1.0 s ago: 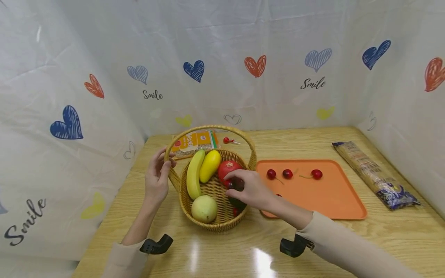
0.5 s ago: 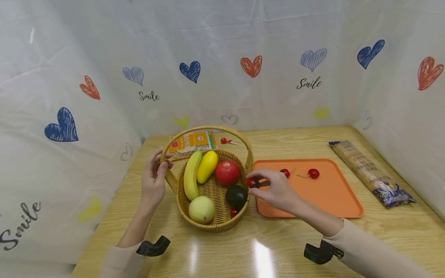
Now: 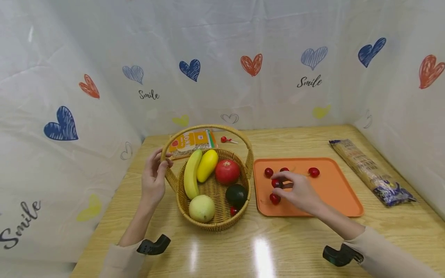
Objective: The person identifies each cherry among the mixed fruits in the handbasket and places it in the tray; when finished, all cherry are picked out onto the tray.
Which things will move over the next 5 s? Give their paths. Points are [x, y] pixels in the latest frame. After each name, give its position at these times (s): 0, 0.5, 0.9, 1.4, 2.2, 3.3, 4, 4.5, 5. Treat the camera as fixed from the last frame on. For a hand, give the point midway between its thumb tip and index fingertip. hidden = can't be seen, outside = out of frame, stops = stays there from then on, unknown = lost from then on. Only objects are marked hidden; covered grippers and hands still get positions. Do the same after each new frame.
dark red cherry: [277, 183] [296, 189] [296, 193] [297, 196] stops
bright red cherry: [234, 211] [234, 211] [234, 211] [234, 211] [234, 211] [234, 211] [234, 211] [228, 213] [223, 215]
dark green avocado: [236, 195] [236, 195] [236, 195] [236, 195] [236, 195] [231, 197] [226, 205] [227, 200] [229, 195]
right hand: [271, 187] [291, 193] [291, 197] [290, 199] [291, 188] [230, 197] [216, 201] [206, 221] [210, 219]

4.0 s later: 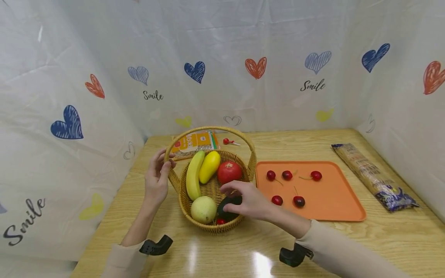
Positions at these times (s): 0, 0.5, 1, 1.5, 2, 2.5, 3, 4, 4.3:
bright red cherry: [220, 222] [220, 221] [220, 220] [220, 219] [220, 216] [223, 202] [248, 186] [301, 180] [318, 184]
dark green avocado: [229, 206] [231, 202] [234, 197] stops
right hand: [218, 203] [208, 222] [212, 221] [218, 223] [219, 222] [217, 206] [242, 189] [296, 182] [314, 184]

